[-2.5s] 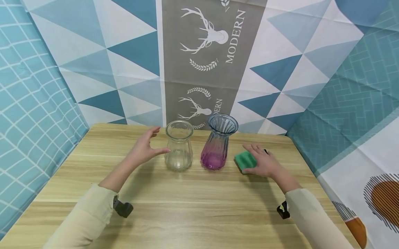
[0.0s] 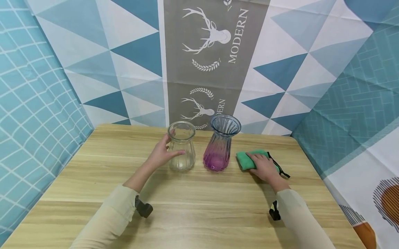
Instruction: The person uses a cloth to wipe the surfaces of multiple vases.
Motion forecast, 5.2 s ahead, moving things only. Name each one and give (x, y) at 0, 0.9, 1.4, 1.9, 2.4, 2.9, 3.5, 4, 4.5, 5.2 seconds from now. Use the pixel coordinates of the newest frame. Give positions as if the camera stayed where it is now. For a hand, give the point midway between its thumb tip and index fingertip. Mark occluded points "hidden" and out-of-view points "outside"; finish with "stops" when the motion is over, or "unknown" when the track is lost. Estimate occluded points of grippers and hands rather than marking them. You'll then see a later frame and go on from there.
green cleaning cloth with black trim: (252, 160) (252, 163) (247, 169) (234, 170) (220, 168) (209, 163) (201, 161) (195, 161) (195, 166) (196, 161)
right hand: (246, 162) (247, 156) (241, 159) (227, 158) (212, 155) (202, 149) (195, 146) (189, 144) (189, 150) (192, 144)

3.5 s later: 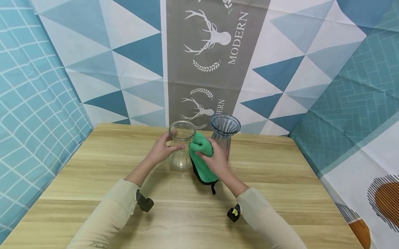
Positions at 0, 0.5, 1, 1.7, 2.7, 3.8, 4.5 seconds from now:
green cleaning cloth with black trim: (202, 159) (196, 159) (196, 164) (197, 159) (196, 167) (200, 162) (198, 163)
right hand: (196, 145) (190, 143) (189, 149) (193, 143) (189, 151) (193, 146) (190, 148)

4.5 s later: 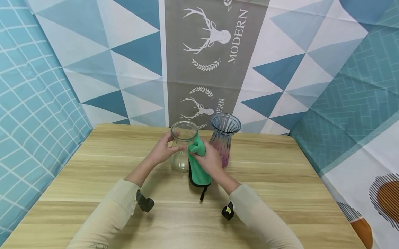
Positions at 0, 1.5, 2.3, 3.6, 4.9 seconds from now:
green cleaning cloth with black trim: (198, 163) (200, 164) (203, 173) (200, 166) (201, 163)
right hand: (190, 148) (191, 148) (192, 156) (191, 151) (192, 147)

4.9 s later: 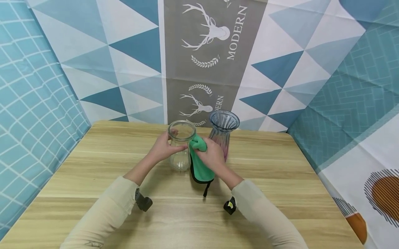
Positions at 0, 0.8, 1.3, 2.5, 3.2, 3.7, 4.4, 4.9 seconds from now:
green cleaning cloth with black trim: (199, 160) (202, 172) (201, 165) (202, 172) (201, 164) (200, 160) (202, 170) (202, 172)
right hand: (191, 144) (191, 158) (193, 150) (192, 158) (193, 148) (191, 144) (193, 158) (193, 158)

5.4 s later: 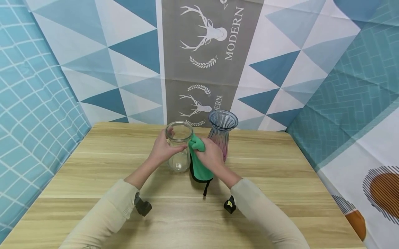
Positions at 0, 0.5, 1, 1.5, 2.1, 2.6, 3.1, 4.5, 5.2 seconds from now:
green cleaning cloth with black trim: (199, 160) (200, 163) (202, 170) (201, 170) (198, 161) (199, 163) (200, 170) (198, 161) (199, 167)
right hand: (191, 143) (190, 148) (190, 155) (190, 154) (189, 143) (190, 147) (190, 154) (189, 144) (190, 151)

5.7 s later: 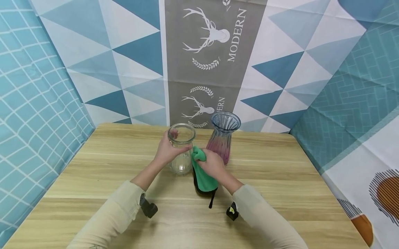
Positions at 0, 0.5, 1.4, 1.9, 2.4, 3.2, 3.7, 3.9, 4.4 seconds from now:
green cleaning cloth with black trim: (202, 171) (203, 173) (200, 162) (200, 163) (202, 166) (206, 173) (202, 162) stops
right hand: (192, 157) (193, 158) (192, 144) (192, 146) (193, 151) (195, 157) (194, 146) stops

